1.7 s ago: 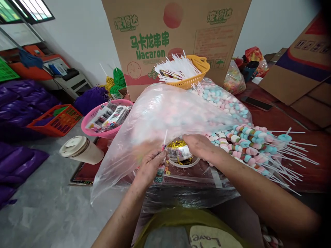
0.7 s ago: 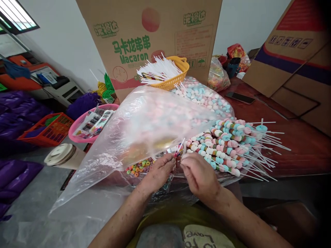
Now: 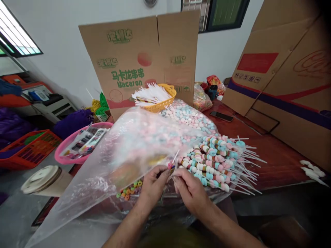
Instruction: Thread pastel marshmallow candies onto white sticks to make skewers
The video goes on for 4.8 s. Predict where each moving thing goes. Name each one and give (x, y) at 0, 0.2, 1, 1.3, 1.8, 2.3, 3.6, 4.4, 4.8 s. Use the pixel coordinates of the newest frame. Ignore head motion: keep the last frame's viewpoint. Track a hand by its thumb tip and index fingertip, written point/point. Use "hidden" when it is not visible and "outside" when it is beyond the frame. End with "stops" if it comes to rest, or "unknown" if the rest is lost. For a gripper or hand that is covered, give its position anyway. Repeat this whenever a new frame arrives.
wrapped marshmallow skewer: (169, 176) (164, 197) (166, 208) (172, 205) (171, 195) (183, 182) hidden hidden hidden
clear printed candy wrapper: hidden hidden hidden hidden hidden hidden (163, 167) (174, 160) (191, 199)
left hand: (171, 173)/(172, 176) (172, 176)/(174, 177) (174, 190)/(175, 185) (176, 180)/(171, 177) (135, 151)/(164, 152) (178, 185)/(189, 201) (162, 163)/(164, 162) (163, 167)/(174, 161) (184, 197)/(182, 200)
right hand: (178, 177)/(174, 181) (170, 177)/(166, 169) (171, 189)/(177, 196) (176, 183)/(184, 192) (192, 190)/(192, 201) (186, 199)/(190, 210) (218, 193)/(216, 182) (178, 168)/(173, 161) (200, 199)/(198, 204)

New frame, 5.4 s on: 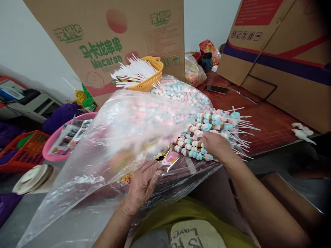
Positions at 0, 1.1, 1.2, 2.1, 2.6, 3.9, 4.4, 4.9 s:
pink and white marshmallow skewer: hidden (191, 171) (192, 171) (193, 177) (193, 175) (185, 182) (173, 185) (159, 201)
clear printed candy wrapper: (169, 161) (179, 172) (180, 171) (179, 178) (177, 177) (183, 184) (171, 187) (158, 203)
left hand: (159, 172)/(165, 165) (185, 182)/(174, 175) (185, 177)/(175, 170) (192, 198)/(182, 187) (180, 178)/(172, 173) unknown
right hand: (201, 139)/(202, 143) (218, 172)/(213, 175) (218, 174)/(215, 180) (222, 175)/(215, 177) (224, 174)/(217, 179) (193, 175)/(179, 165) (179, 179)/(181, 186) (180, 187)/(167, 181)

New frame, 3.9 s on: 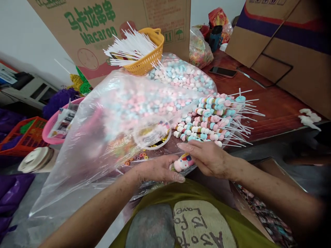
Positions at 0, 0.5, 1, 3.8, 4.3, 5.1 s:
pink and white marshmallow skewer: (183, 163) (170, 166) (157, 179) (135, 155) (163, 161) (167, 157)
clear printed candy wrapper: (180, 165) (169, 168) (156, 182) (134, 158) (163, 164) (167, 160)
right hand: (191, 157)/(178, 148) (176, 161)/(178, 167) (178, 168)/(165, 163) (155, 120)/(158, 127) (171, 134)/(163, 132) (188, 143)/(188, 149)

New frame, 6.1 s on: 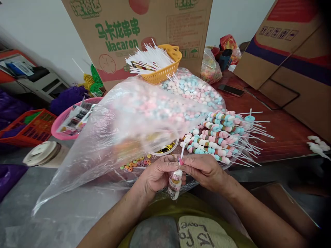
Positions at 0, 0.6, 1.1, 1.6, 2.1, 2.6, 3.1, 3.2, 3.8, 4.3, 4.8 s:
pink and white marshmallow skewer: (176, 181) (180, 175) (208, 154) (196, 163) (204, 153) (229, 171) hidden hidden hidden hidden hidden
clear printed candy wrapper: (175, 184) (179, 179) (208, 154) (195, 163) (204, 152) (229, 169) hidden hidden hidden hidden hidden
large translucent plastic bag: (139, 121) (139, 121) (139, 121) (139, 121) (139, 121) (139, 121) (145, 102) (148, 103) (143, 115) stops
left hand: (179, 167)/(184, 165) (187, 160)/(179, 153) (180, 146)/(193, 161) (176, 139)/(205, 187) (198, 160)/(203, 181) (223, 200)/(215, 194) (128, 116)/(120, 95) (131, 119)/(128, 113) (162, 156)/(162, 155) (162, 146)/(158, 137) unknown
right hand: (181, 170)/(177, 175) (186, 163)/(189, 171) (206, 161)/(206, 168) (206, 166)/(204, 175) (199, 168)/(203, 178) (227, 175)/(222, 167) (236, 168)/(237, 159) (215, 159)/(212, 149) (213, 151)/(217, 158) (196, 152)/(194, 153) (189, 148)/(187, 143)

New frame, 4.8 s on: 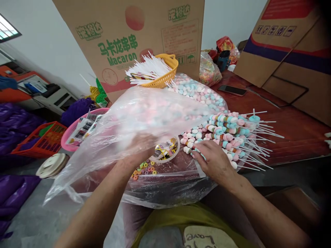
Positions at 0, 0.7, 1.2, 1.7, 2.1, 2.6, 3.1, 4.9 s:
blue and pink marshmallow skewer: hidden hidden (205, 157) (205, 157) (214, 160) (210, 166) (214, 167) (212, 181)
clear printed candy wrapper: hidden (181, 154) (192, 174) (183, 169) (179, 165) (182, 168) (184, 170) (194, 187)
right hand: (191, 154)/(189, 148) (184, 156)/(186, 157) (198, 172)/(200, 181) (219, 161)/(215, 161) (228, 156)/(225, 157) (242, 171)/(235, 167) (247, 172)/(239, 168) (238, 171)/(232, 175)

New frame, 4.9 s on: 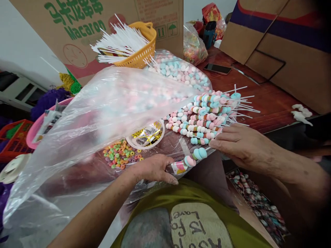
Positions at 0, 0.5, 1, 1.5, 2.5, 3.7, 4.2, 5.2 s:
blue and pink marshmallow skewer: (190, 160) (184, 163) (186, 164) (185, 166) (182, 169) (181, 162) (178, 165) (177, 167)
clear printed candy wrapper: (178, 167) (175, 167) (175, 165) (174, 170) (175, 172) (167, 164) (169, 167) (169, 168)
left hand: (178, 184)/(175, 176) (182, 182)/(176, 171) (178, 172)/(170, 160) (182, 197)/(183, 175) (187, 193)/(181, 177) (177, 177)/(168, 170) (181, 186)/(173, 174) (181, 187)/(175, 176)
right hand: (217, 147)/(211, 151) (210, 157)/(205, 160) (212, 163)/(211, 168) (209, 158)/(205, 163) (213, 161)/(206, 167) unknown

